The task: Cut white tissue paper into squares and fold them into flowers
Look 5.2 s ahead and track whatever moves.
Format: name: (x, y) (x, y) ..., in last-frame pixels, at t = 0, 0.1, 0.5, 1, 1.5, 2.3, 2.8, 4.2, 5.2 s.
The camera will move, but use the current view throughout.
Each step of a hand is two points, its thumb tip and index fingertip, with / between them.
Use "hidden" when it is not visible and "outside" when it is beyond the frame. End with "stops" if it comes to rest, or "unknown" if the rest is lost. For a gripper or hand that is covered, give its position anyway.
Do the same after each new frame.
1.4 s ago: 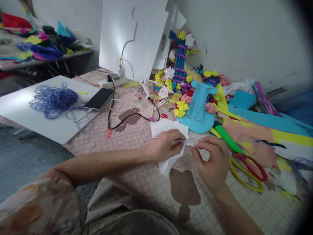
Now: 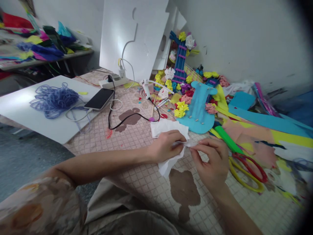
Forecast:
white tissue paper piece: (171, 159) (171, 159) (171, 159) (171, 159) (171, 159) (172, 161) (172, 161) (172, 159) (172, 152)
left hand: (181, 146)/(186, 145) (181, 146)/(186, 145) (180, 146)/(185, 145) (181, 146)/(186, 145) (179, 146)/(185, 145) (183, 146)/(186, 145) (185, 145)/(184, 147) (186, 141)/(179, 144) (181, 137)/(177, 139)
right hand: (195, 147)/(194, 148) (194, 147)/(193, 147) (195, 147)/(194, 145) (193, 147)/(191, 145) (192, 149)/(189, 149) (192, 149)/(186, 146) (190, 149)/(185, 148) (190, 150)/(182, 148) (192, 146)/(193, 145)

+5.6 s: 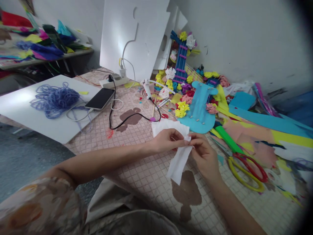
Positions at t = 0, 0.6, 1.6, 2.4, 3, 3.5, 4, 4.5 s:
white tissue paper piece: (176, 160) (179, 156) (178, 153) (175, 150) (179, 142) (181, 134) (181, 134) (180, 137)
white tissue paper piece: (182, 163) (191, 160) (194, 159) (190, 152) (194, 147) (194, 140) (197, 141) (199, 145)
left hand: (190, 142)/(183, 141) (189, 139)/(179, 141) (187, 137)/(179, 138) (188, 144)/(178, 144) (186, 141)/(178, 141) (182, 137)/(176, 136) (181, 135)/(176, 135) (179, 134)/(175, 133)
right hand: (190, 147)/(190, 146) (193, 144)/(196, 143) (193, 143)/(189, 140) (185, 148)/(183, 141) (193, 143)/(190, 137) (196, 141)/(194, 138) (202, 139)/(200, 140) (203, 139)/(202, 138)

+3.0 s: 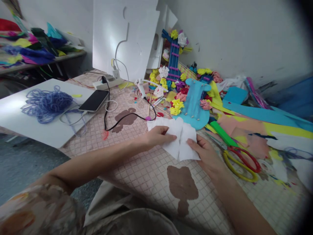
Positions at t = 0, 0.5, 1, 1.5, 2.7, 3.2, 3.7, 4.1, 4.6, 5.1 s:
white tissue paper piece: (173, 139) (175, 131) (175, 131) (175, 134) (171, 133) (165, 147) (166, 151) (165, 152) (171, 141) (175, 132)
white tissue paper piece: (188, 143) (188, 136) (191, 138) (194, 141) (202, 143) (194, 152) (194, 157) (196, 155) (198, 140) (230, 133)
left hand: (180, 138)/(173, 139) (177, 134)/(171, 134) (175, 133)/(171, 132) (174, 131)/(170, 131) (167, 132)/(168, 127) (167, 144)/(170, 132) (183, 148)/(182, 133) (180, 144)/(180, 133) (180, 128)/(180, 129) (177, 125)/(177, 119)
right hand: (188, 140)/(184, 134) (190, 137)/(188, 134) (196, 135)/(195, 136) (197, 135)/(196, 134) (209, 137)/(206, 134) (198, 145)/(194, 136) (190, 145)/(187, 135) (194, 143)/(191, 135) (208, 136)/(205, 133) (241, 130)/(245, 125)

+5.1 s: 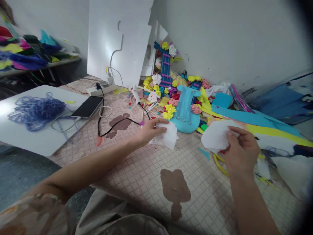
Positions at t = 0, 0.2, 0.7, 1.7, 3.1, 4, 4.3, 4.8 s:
white tissue paper piece: (167, 136) (171, 140) (184, 155) (198, 150) (179, 159) (173, 155) (174, 152) (193, 141)
white tissue paper piece: (217, 136) (211, 141) (203, 151) (200, 140) (200, 140) (200, 140) (200, 140) hidden
white tissue paper piece: hidden hidden hidden hidden (160, 132) (160, 132) (167, 131) (168, 133)
left hand: (168, 129)/(169, 123) (172, 134)/(174, 129) (188, 147)/(191, 140) (190, 136)/(194, 132) (177, 160)/(165, 165) (161, 139)/(166, 136) (162, 138)/(166, 137) (165, 130)/(166, 132)
right hand: (225, 132)/(228, 128) (216, 135)/(216, 130) (204, 141)/(199, 135) (200, 141)/(201, 126) (182, 151)/(183, 157) (181, 147)/(182, 144) (186, 145)/(187, 145) (203, 135)/(202, 129)

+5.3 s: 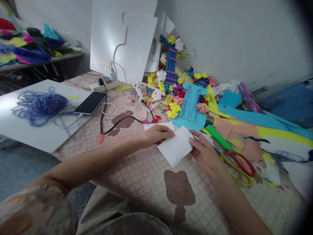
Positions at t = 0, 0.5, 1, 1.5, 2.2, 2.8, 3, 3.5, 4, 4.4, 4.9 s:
white tissue paper piece: (176, 146) (180, 142) (178, 146) (174, 150) (177, 156) (186, 144) (178, 145) (176, 152) (175, 154) (174, 158) (170, 150)
left hand: (177, 136)/(173, 138) (177, 140)/(171, 142) (182, 135)/(177, 144) (180, 145)/(175, 148) (178, 153)/(179, 153) (179, 134)/(176, 140) (178, 137)/(171, 139) (182, 143)/(179, 145) (184, 149)/(180, 148) (182, 151)/(180, 150) (176, 130)/(171, 137)
right hand: (190, 138)/(190, 132) (198, 137)/(200, 130) (180, 149)/(182, 148) (178, 150)/(179, 151) (181, 148)/(180, 151) (195, 143)/(192, 140) (192, 143)/(193, 142) (181, 149)/(182, 150) (182, 149)/(181, 152) (182, 151)/(181, 153) (178, 156)/(177, 157)

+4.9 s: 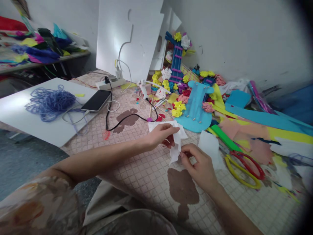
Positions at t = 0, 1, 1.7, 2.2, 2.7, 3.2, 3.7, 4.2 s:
white tissue paper piece: (176, 148) (179, 154) (180, 155) (179, 157) (179, 159) (180, 154) (176, 149) (185, 146)
left hand: (181, 129)/(176, 135) (189, 146)/(179, 145) (190, 147)/(184, 149) (187, 148)/(184, 148) (182, 149)/(184, 150) (185, 149)/(189, 142) (180, 140)/(180, 140) (184, 144)/(182, 142)
right hand: (183, 154)/(182, 156) (188, 148)/(190, 149) (189, 148)/(189, 153) (187, 150)/(187, 153) (188, 153)/(185, 153) (190, 149)/(188, 154) (184, 157)/(190, 137) (199, 141)/(199, 132)

